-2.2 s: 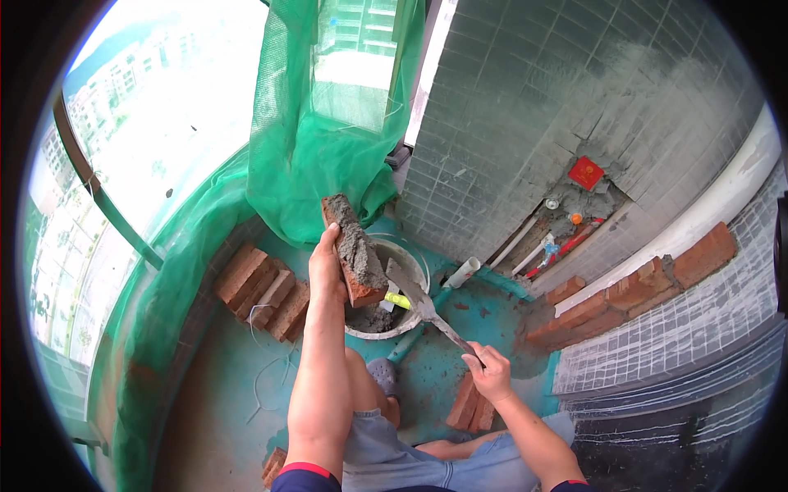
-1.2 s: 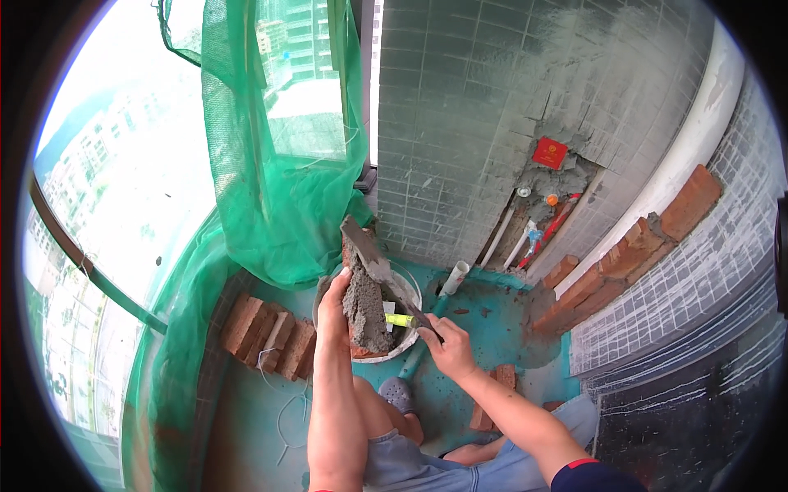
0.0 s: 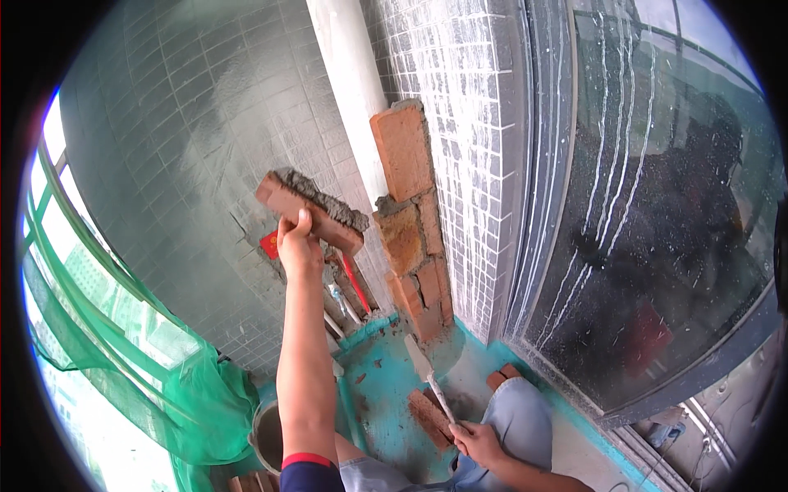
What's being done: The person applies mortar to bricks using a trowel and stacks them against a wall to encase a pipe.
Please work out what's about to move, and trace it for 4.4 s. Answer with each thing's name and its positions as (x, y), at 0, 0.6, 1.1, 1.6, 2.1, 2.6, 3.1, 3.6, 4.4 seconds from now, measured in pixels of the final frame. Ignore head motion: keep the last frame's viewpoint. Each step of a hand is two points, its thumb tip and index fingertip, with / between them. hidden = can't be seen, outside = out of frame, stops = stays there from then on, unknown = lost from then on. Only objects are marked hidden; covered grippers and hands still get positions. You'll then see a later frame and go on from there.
metal brick trowel: (432, 383) (432, 375) (426, 377) (425, 371) (426, 369) (427, 364) (402, 87) (394, 115) (440, 214)
red clay brick: (311, 213) (354, 171) (362, 168) (364, 169) stops
left hand: (302, 212)/(296, 204) (358, 167)/(347, 160) (366, 166)/(353, 158) (369, 166)/(357, 159) (371, 165)/(358, 158) (376, 165)/(360, 156) (377, 173)/(363, 159) stops
right hand: (453, 427)/(453, 438) (453, 420)/(446, 428) (447, 422)/(448, 437) (446, 415)/(442, 393) (450, 412)/(445, 424) (448, 410)/(440, 415) (460, 128)/(450, 110) (439, 131)/(427, 120) (465, 225)/(463, 226)

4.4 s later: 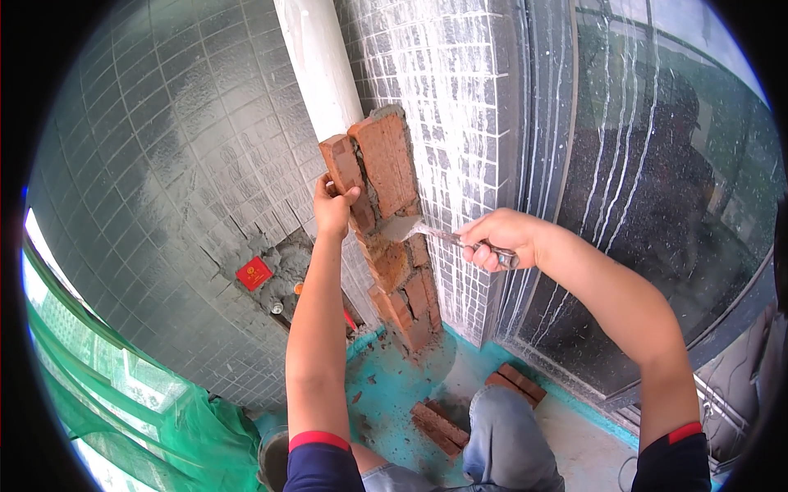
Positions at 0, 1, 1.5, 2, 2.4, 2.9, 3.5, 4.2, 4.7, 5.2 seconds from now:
metal brick trowel: (437, 232) (412, 74) (428, 135) (512, 333) (515, 346) (506, 348) (500, 332) (340, 275) (373, 270) (368, 280)
left hand: (357, 188)/(340, 173) (360, 186)/(342, 172) (363, 191)/(336, 171) (351, 231)/(317, 222) (374, 325)/(356, 315) (355, 229)/(328, 208) (351, 203)/(332, 172) (331, 155)/(312, 152) (339, 156)/(325, 155) (338, 155)/(323, 155)
right hand: (465, 242)/(463, 243) (466, 137)/(457, 114) (484, 198)/(475, 178) (527, 387)/(520, 389) (519, 395)/(519, 403) (513, 396)/(514, 402) (516, 385)/(510, 386) (379, 324)/(380, 307) (394, 319)/(396, 308) (397, 322)/(399, 309)

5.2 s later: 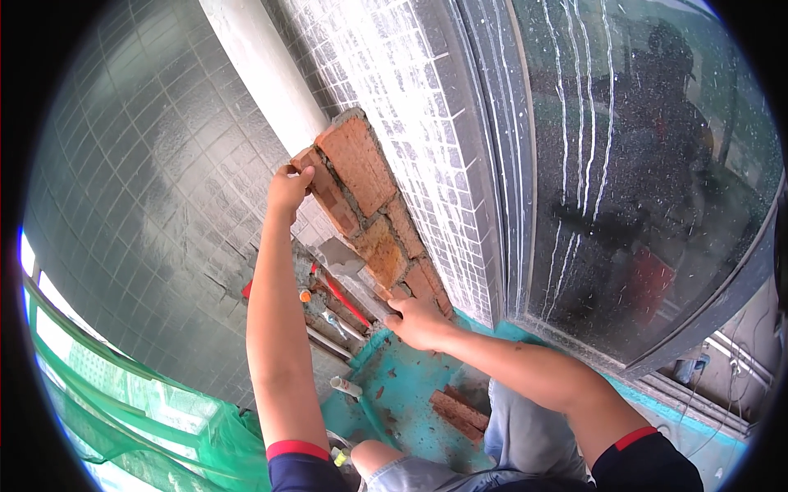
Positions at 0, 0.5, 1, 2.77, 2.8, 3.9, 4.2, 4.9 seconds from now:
metal brick trowel: (357, 280) (371, 288) (398, 238) (291, 482) (294, 473) (467, 340) (479, 332) (472, 348)
red clay brick: (326, 192) (325, 193) (325, 189) (327, 210) stops
red clay brick: (461, 412) (461, 412) (461, 412) (461, 412) (461, 412) (449, 421) (429, 410) (359, 342)
left hand: (311, 167)/(300, 169) (313, 169)/(300, 171) (338, 214)/(327, 212) (378, 476)/(373, 484) (389, 469)/(384, 477) (469, 413)/(454, 418) (425, 426)/(431, 408) (368, 347)/(352, 330)
right hand: (389, 317)/(392, 304) (405, 335)/(408, 334) (399, 288)/(400, 295) outside (340, 488)/outside (474, 336)/(486, 339) (474, 337)/(488, 340) (472, 356)/(487, 358)

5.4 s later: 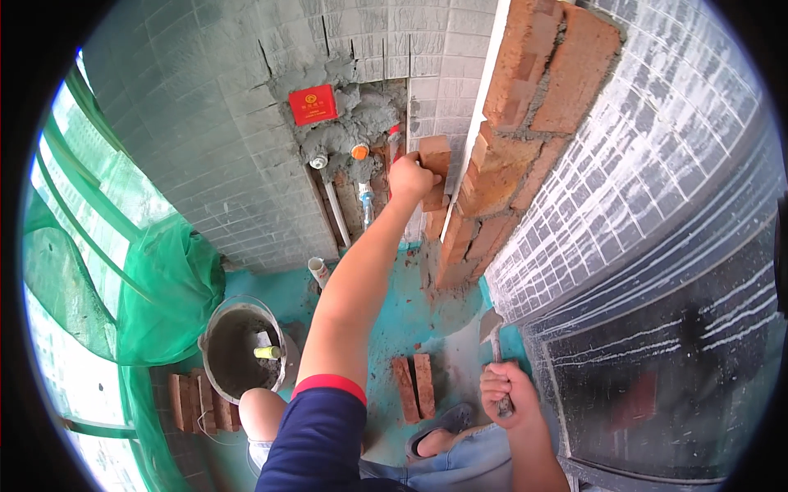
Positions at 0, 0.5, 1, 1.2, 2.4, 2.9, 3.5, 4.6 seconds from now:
metal brick trowel: (496, 347) (484, 340) (464, 346) (438, 345) (398, 335) (409, 336) (433, 342) (424, 326)
red clay brick: (433, 172) (447, 165) (450, 166) (445, 170) (454, 168) (451, 167) (444, 169) (251, 304)
left hand: (437, 180)/(422, 160) (448, 180)/(436, 164) (449, 175)/(431, 165) (438, 170)/(421, 166) (423, 182)/(427, 171) (430, 185)/(434, 169) (452, 149)/(431, 160) (250, 247)/(277, 251)
right hand: (494, 365)/(505, 376) (486, 367)/(494, 377) (455, 372)/(467, 384) (418, 367)/(431, 382) (371, 347)/(375, 358) (386, 351)/(390, 362) (420, 357)/(428, 365) (411, 361)/(407, 373)

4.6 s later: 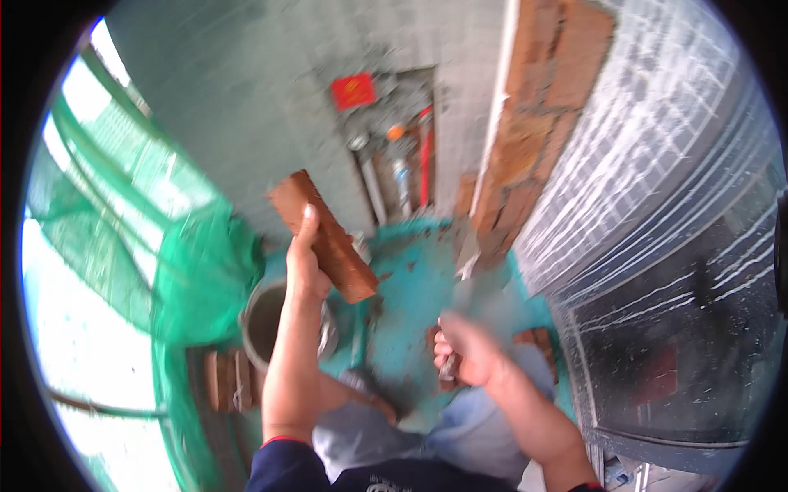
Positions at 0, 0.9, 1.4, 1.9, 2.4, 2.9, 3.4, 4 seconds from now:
metal brick trowel: (463, 283) (306, 331) (304, 349) (311, 333) (428, 239) (468, 193) (469, 202) (370, 232)
red clay brick: (324, 237) (192, 351) (192, 336) (193, 346) (220, 317) (223, 310) (234, 303) (207, 316)
left hand: (306, 208)/(329, 213) (163, 354)/(177, 336) (160, 343)/(173, 326) (161, 351)/(171, 332) (180, 319)/(195, 302) (183, 310)/(198, 295) (193, 302)/(211, 287) (169, 323)/(191, 294)
right hand: (451, 316)/(447, 328) (322, 335)/(329, 335) (321, 343)/(337, 344) (345, 344)/(352, 362) (417, 272)/(406, 283) (447, 209)/(456, 212) (453, 224)/(466, 220) (380, 285)/(388, 285)

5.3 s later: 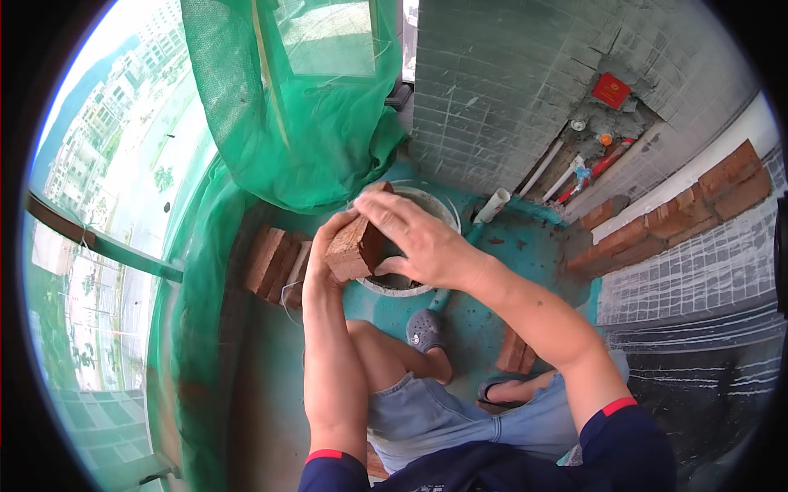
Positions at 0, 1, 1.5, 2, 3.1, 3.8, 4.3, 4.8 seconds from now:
metal brick trowel: hidden (420, 258) (414, 273) (415, 265) (469, 217) (456, 241) (474, 222) (472, 260)
red clay brick: (359, 240) (317, 206) (317, 205) (333, 207) (373, 206) (385, 206) stops
left hand: (342, 207)/(368, 205) (287, 200)/(317, 184) (286, 199)/(309, 187) (309, 197)/(310, 177) (353, 190)/(355, 172) (357, 188)/(359, 172) (358, 184)/(361, 169) (364, 187)/(363, 175)
right hand: (385, 259)/(373, 216) (442, 271)/(444, 271) (436, 279)/(445, 280) (452, 284)/(460, 303) (505, 270)/(505, 271) (487, 277)/(493, 268) (516, 281)/(521, 270) (514, 295)/(522, 282)

